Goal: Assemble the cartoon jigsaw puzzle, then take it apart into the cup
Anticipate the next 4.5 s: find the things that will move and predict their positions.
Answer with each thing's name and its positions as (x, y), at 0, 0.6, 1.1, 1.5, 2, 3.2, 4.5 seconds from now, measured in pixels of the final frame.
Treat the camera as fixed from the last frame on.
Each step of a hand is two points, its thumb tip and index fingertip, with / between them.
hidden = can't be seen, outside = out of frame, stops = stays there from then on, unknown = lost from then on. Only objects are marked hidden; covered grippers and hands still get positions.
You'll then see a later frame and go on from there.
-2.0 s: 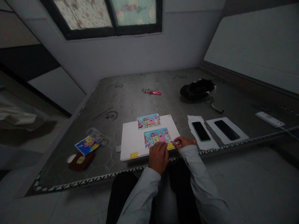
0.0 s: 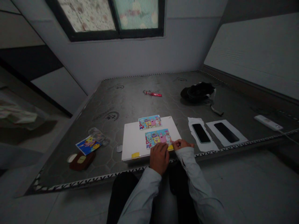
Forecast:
left hand: (167, 151)/(170, 146) (167, 151)/(170, 146) (167, 151)/(170, 146) (167, 151)/(170, 145) (164, 151)/(165, 143) (148, 157)/(147, 148) (147, 156)/(147, 147)
right hand: (173, 142)/(174, 146) (171, 142)/(175, 144) (173, 140)/(173, 140) (177, 138)/(175, 137) (175, 139)/(173, 139) (173, 143)/(172, 142) (171, 144)/(170, 141)

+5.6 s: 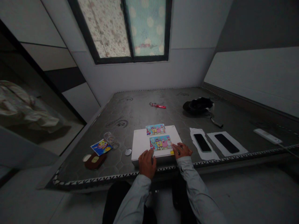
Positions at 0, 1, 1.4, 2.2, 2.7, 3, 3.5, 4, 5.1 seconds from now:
left hand: (153, 157)/(153, 150) (160, 150)/(158, 143) (160, 150)/(156, 142) (161, 150)/(159, 143) (162, 150)/(161, 143) (162, 150)/(160, 143) (160, 150)/(160, 144) (160, 149)/(159, 143) (148, 150)/(150, 143)
right hand: (174, 148)/(173, 145) (167, 148)/(166, 140) (168, 147)/(168, 141) (168, 146)/(166, 141) (166, 146)/(164, 143) (167, 146)/(164, 143) (166, 147)/(164, 143) (167, 146)/(164, 143) (175, 148)/(171, 143)

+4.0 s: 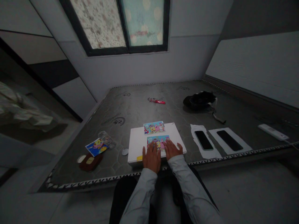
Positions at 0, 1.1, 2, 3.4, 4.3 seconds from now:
left hand: (159, 150)/(157, 143) (146, 151)/(147, 143) (150, 150)/(149, 143) stops
right hand: (167, 146)/(163, 143) (175, 148)/(171, 142) (173, 147)/(170, 142) (169, 146)/(167, 142) (168, 144)/(167, 139)

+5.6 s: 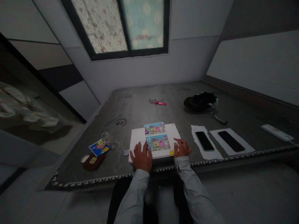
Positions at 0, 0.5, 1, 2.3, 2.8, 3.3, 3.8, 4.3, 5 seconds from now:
left hand: (148, 149)/(146, 142) (126, 157)/(125, 153) (128, 163)/(131, 164) (130, 170)/(132, 163) (144, 145)/(142, 143) (148, 142)/(147, 138) (148, 141)/(147, 138) (149, 139)/(147, 138) (146, 138)/(148, 137)
right hand: (176, 143)/(175, 139) (199, 150)/(198, 148) (194, 153)/(192, 152) (186, 174)/(182, 173) (168, 164)/(165, 160) (163, 156)/(162, 149) (160, 156)/(160, 150) stops

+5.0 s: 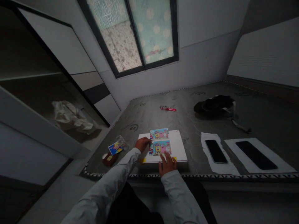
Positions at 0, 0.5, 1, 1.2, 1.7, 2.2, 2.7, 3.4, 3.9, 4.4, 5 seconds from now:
left hand: (150, 143)/(152, 142) (148, 142)/(148, 142) (147, 141)/(145, 142) (147, 141)/(145, 142) (145, 144)/(143, 143) (147, 144)/(145, 143) (148, 150)/(146, 146) (144, 148)/(143, 144) (145, 145)/(145, 143) (147, 145)/(146, 144) (147, 150)/(153, 147)

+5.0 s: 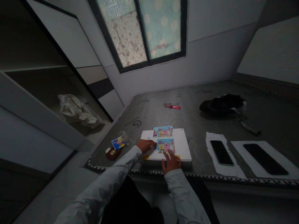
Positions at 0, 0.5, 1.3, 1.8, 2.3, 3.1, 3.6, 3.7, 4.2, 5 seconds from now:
small loose puzzle piece: hidden hidden hidden hidden hidden (149, 143) (147, 149) (146, 149) (128, 141) (121, 141)
left hand: (150, 147)/(156, 144) (148, 149)/(155, 145) (151, 146)/(152, 145) (151, 146)/(152, 145) (150, 145)/(153, 144) (149, 144)/(148, 143) (148, 150)/(147, 149) (146, 149)/(146, 149) (129, 142)/(128, 142) (122, 143)/(122, 143)

